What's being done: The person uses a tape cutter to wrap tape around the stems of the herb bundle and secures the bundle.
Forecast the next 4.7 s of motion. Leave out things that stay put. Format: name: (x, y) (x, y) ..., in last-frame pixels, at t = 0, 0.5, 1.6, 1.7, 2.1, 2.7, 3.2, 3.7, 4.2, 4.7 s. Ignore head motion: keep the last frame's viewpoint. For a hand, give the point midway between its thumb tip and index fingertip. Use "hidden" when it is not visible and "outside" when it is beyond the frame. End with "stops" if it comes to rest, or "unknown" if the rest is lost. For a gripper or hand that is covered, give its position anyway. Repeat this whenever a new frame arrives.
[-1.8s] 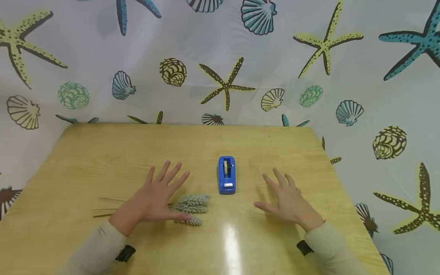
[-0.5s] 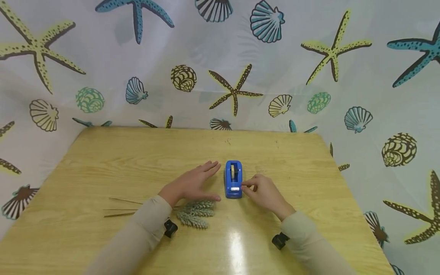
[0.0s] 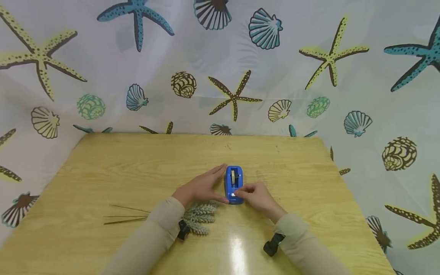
strip of clear adhesive tape: (234, 188) (234, 188) (234, 189) (234, 189) (235, 192) (235, 195) (236, 197) (237, 199) (237, 201) (236, 203)
right hand: (223, 187) (222, 187) (222, 188) (223, 189) (223, 195) (223, 198) (223, 199) (225, 201) (226, 204) (224, 206)

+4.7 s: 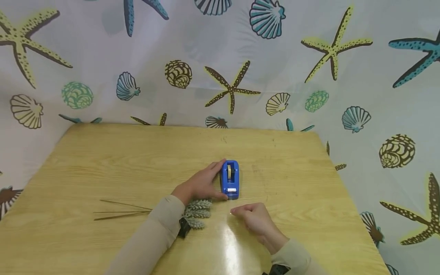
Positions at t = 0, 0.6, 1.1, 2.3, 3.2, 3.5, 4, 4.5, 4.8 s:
dried herb bundle with pale green heads: (189, 212) (189, 212) (189, 212) (189, 212) (189, 212) (189, 212) (189, 212) (189, 212) (160, 209)
left hand: (216, 172) (216, 173) (215, 173) (215, 172) (202, 176) (194, 187) (161, 193) (147, 198) (140, 204)
right hand: (219, 202) (220, 207) (220, 208) (218, 214) stops

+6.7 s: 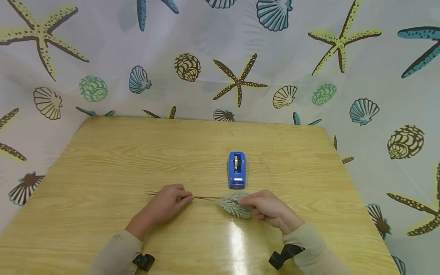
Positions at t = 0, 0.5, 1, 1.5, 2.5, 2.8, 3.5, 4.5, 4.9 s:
dried herb bundle with pale green heads: (205, 198) (224, 200) (239, 199) (244, 196) (246, 192) (243, 192) stops
left hand: (185, 192) (201, 194) (213, 193) (217, 194) (222, 194) (222, 195) (220, 195) (224, 194) (223, 193)

